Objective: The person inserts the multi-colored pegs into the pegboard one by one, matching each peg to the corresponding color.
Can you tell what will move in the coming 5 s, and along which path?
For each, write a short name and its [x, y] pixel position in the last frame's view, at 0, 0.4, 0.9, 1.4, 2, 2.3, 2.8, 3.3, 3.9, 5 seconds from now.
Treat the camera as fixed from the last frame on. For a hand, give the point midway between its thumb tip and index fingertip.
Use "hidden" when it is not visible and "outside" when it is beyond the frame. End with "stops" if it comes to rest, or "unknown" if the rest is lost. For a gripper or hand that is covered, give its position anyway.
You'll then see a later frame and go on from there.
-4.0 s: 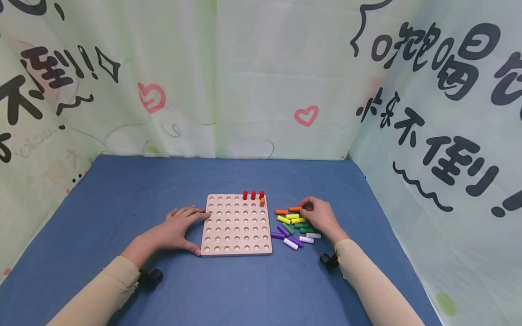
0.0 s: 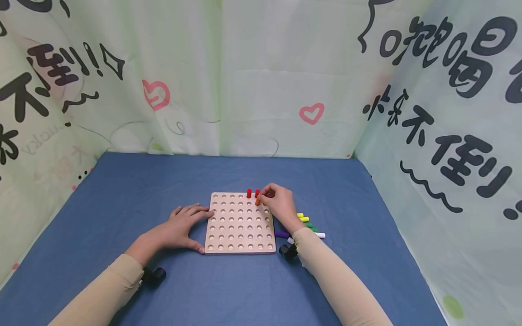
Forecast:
orange peg: hidden hidden hidden hidden hidden [282, 211] [284, 209] [283, 206] [281, 201] [265, 196]
right hand: [267, 195] [266, 195] [268, 193] [273, 194] [283, 202] [287, 208] [289, 208] [288, 204] [286, 202] [276, 192]

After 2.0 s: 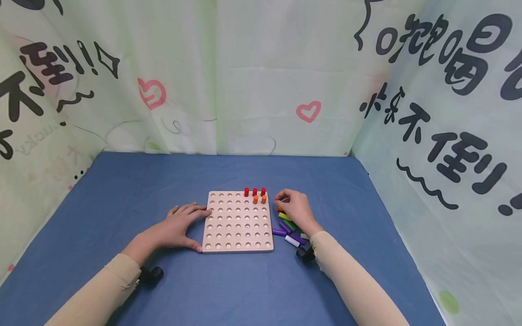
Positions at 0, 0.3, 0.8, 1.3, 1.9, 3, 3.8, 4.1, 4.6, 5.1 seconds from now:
orange peg: hidden [279, 209] [282, 208] [281, 204] [279, 200] [262, 194] [252, 197] [248, 200] stops
right hand: [281, 200] [284, 206] [286, 206] [285, 202] [284, 200] [274, 190] [263, 194] [259, 195] stops

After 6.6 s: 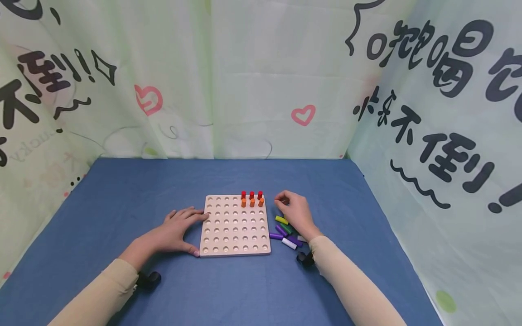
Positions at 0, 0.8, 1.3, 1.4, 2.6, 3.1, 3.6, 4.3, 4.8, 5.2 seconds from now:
yellow peg: [282, 219] [281, 219] [280, 217] [280, 217] [272, 207] [266, 209] [262, 210] stops
right hand: [281, 200] [285, 215] [284, 217] [283, 217] [277, 206] [274, 203] stops

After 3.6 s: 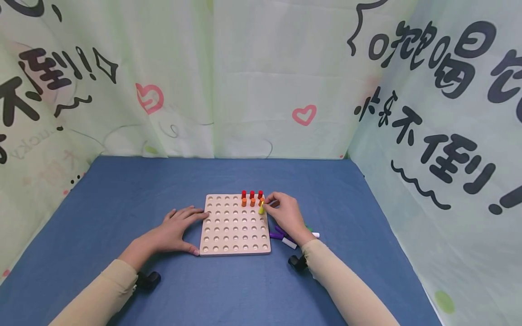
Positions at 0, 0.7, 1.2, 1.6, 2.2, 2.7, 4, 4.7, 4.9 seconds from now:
right hand: [271, 204] [270, 205] [272, 204] [273, 204] [277, 206] [289, 210] [291, 211] [290, 206] [290, 205]

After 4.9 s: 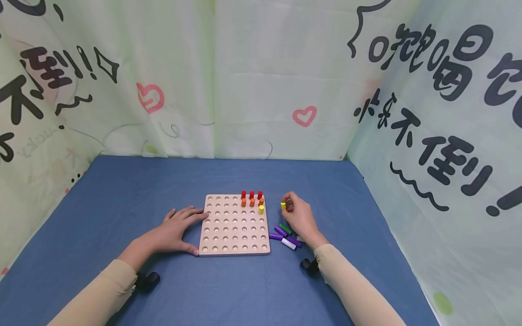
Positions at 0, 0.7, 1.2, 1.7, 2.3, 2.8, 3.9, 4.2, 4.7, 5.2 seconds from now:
yellow peg: [283, 206] [273, 203] [263, 200] [255, 204] [253, 210] stops
right hand: [289, 205] [282, 202] [275, 198] [265, 201] [262, 205] [262, 206] [268, 207] [274, 208] [292, 213] [304, 217]

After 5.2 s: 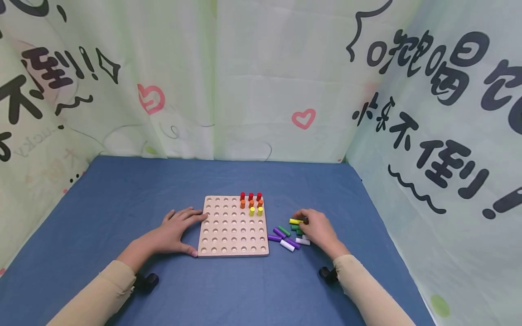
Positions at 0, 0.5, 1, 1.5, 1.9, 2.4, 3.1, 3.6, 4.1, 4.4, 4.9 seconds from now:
yellow peg: [296, 222] [297, 221] [296, 217] [287, 209] [278, 208] [256, 207] [244, 208] stops
right hand: [303, 220] [306, 221] [302, 212] [294, 204] [283, 201] [266, 200] [255, 203] [254, 206] [258, 202] [264, 201] [274, 203]

